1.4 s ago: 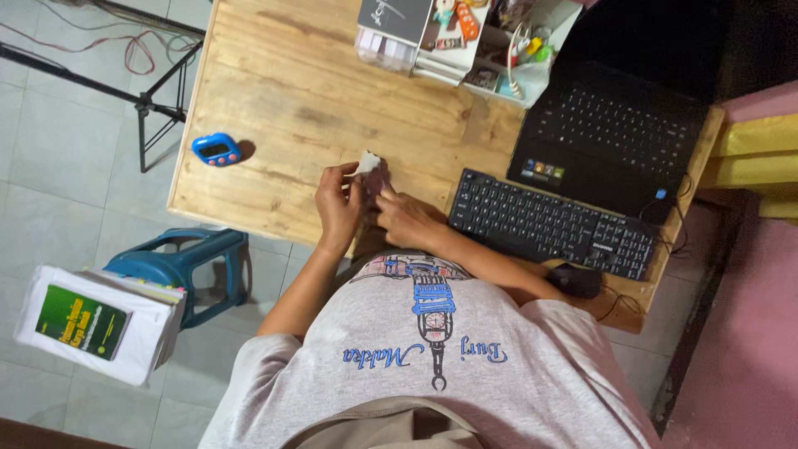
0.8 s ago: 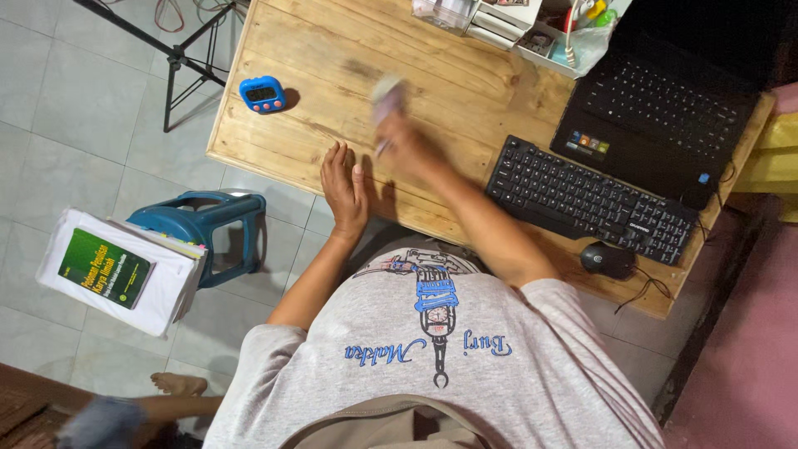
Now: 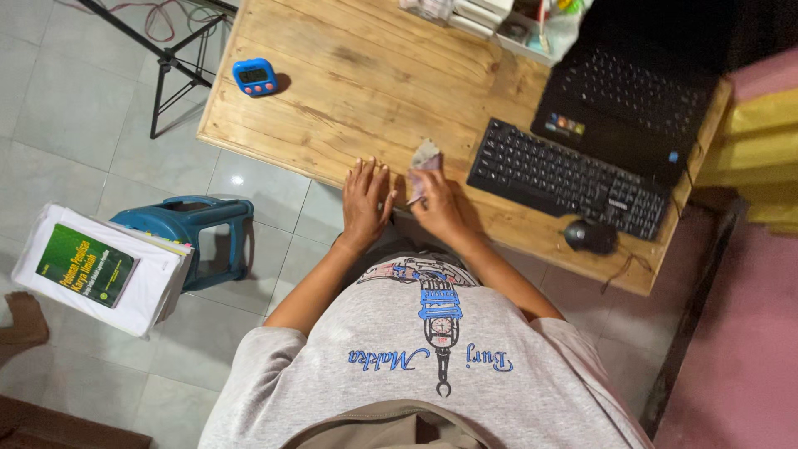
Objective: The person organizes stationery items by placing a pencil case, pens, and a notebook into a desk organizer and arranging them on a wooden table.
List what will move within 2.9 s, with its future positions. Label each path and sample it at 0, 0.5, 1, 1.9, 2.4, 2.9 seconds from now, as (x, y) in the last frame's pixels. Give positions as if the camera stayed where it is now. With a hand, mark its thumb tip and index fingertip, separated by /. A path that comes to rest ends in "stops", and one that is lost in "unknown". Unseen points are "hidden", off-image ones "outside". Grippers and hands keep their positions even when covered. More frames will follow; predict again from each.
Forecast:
small pink and white folded cloth: (425, 162) (475, 165) (377, 151) (496, 100) (443, 180) (485, 167)
left hand: (393, 193)/(385, 167) (404, 205)/(406, 178) (327, 189)/(315, 167) (379, 213)/(375, 184) (404, 200)/(396, 167) (437, 210)/(429, 175)
right hand: (414, 197)/(409, 171) (463, 189)/(467, 170) (378, 180)/(373, 160) (486, 116)/(498, 84) (447, 208)/(445, 183) (472, 208)/(470, 183)

